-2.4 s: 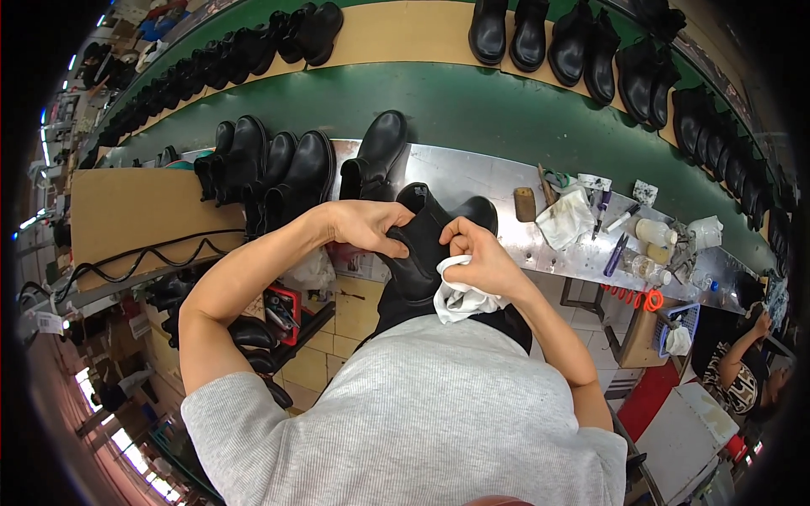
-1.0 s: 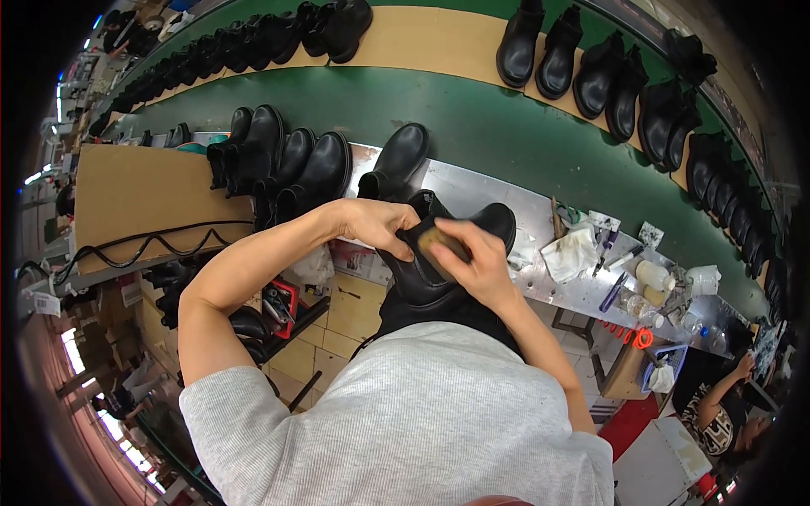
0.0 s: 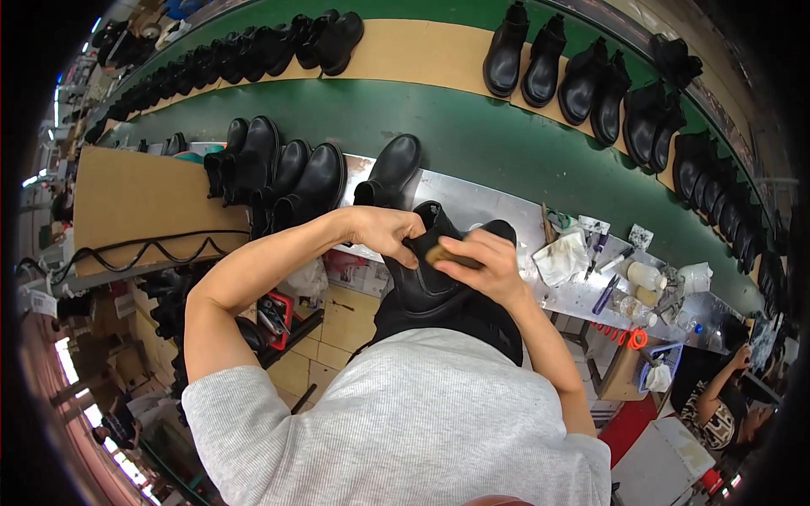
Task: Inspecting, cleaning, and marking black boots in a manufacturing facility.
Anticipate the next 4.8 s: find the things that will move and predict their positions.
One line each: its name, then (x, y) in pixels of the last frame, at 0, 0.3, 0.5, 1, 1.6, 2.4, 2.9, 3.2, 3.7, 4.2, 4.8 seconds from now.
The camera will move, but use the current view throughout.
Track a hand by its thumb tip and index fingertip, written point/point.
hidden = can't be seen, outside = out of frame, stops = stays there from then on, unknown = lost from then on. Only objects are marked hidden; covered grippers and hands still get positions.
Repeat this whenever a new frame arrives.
black ankle boot: (439, 268) (438, 273) (438, 274) (438, 265) (440, 263) (442, 210) (439, 215) (455, 205) (473, 204) (463, 205) (488, 205)
brown cleaning block: (449, 257) (440, 251) (430, 250) (460, 263) (441, 267) (535, 228) stops
blue pen-shaped rotary tool: hidden hidden hidden hidden hidden hidden hidden hidden hidden (668, 407) (505, 279)
left hand: (411, 269)/(409, 268) (409, 272)/(402, 267) (416, 273)/(409, 269) (416, 272)/(413, 275) (410, 272)/(414, 274) (424, 247)/(427, 239) (423, 238)/(418, 247) (437, 217)/(437, 221) (457, 222)/(448, 218) (445, 238)/(445, 235) (476, 262)/(463, 226)
right hand: (442, 266)/(444, 241) (433, 262)/(436, 239) (426, 258)/(428, 238) (452, 270)/(457, 249) (433, 268)/(439, 246) (638, 294)/(653, 288) (647, 333)/(653, 328) (624, 309)/(630, 304) (648, 371)/(643, 378) (652, 399)/(654, 396) (513, 305)/(530, 294)

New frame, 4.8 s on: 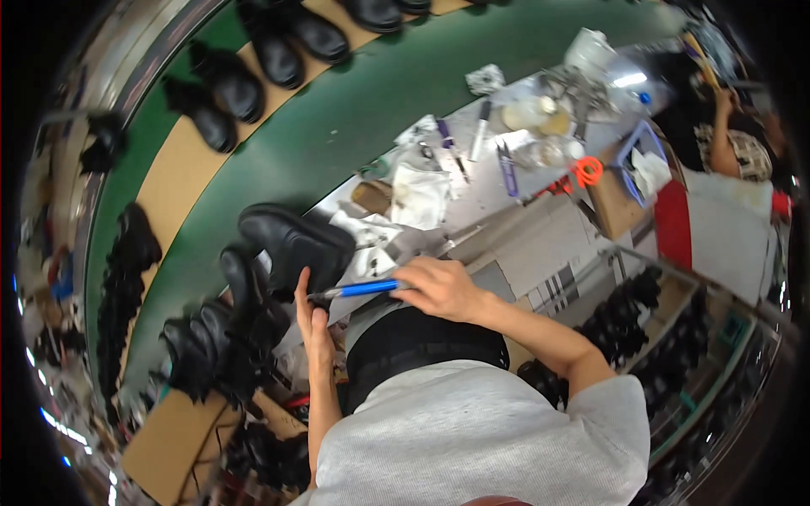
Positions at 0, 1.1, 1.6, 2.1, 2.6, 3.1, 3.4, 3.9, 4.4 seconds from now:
blue pen-shaped rotary tool: (367, 288) (312, 321) (311, 326) (357, 247) (364, 258) (355, 291) stops
left hand: (320, 313)/(311, 271) (316, 302)/(313, 276) (327, 316)/(321, 274) (300, 326)/(322, 279) (334, 300)/(310, 300) (333, 294)/(330, 284) stops
right hand: (400, 296)/(401, 276) (340, 329)/(348, 325) (335, 322)/(347, 343) (379, 269)/(392, 274) (375, 269)/(359, 242) (359, 305)/(340, 264) stops

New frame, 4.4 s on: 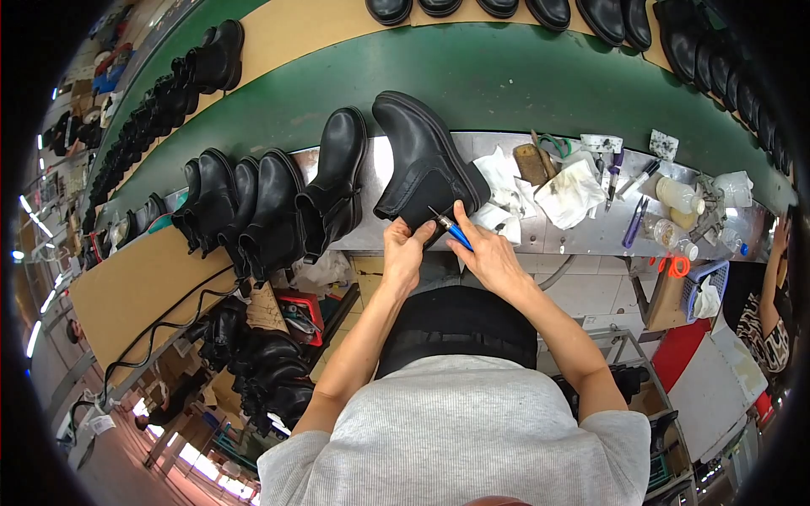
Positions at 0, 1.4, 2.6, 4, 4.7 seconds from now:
black ankle boot: (424, 164) (424, 165) (425, 165) (422, 167) (399, 167)
blue pen-shaped rotary tool: (458, 235) (465, 233) (473, 231) (473, 233) (539, 231)
left hand: (433, 223)/(434, 209) (434, 222)/(436, 210) (432, 225)/(438, 213) (431, 222)/(433, 216) (402, 225)/(395, 201)
right hand: (453, 246)/(460, 201) (459, 246)/(465, 199) (467, 244)/(480, 194) (465, 247)/(475, 198) (533, 258)/(529, 258)

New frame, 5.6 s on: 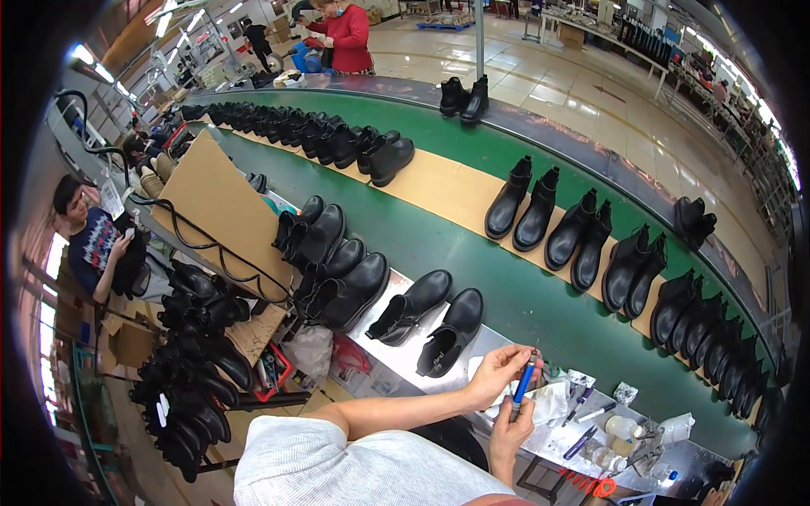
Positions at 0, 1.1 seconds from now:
blue pen-shaped rotary tool: (524, 382) (522, 404)
left hand: (526, 355)/(538, 352) (455, 255)/(451, 274)
right hand: (507, 403)/(511, 403) (505, 423)/(512, 421)

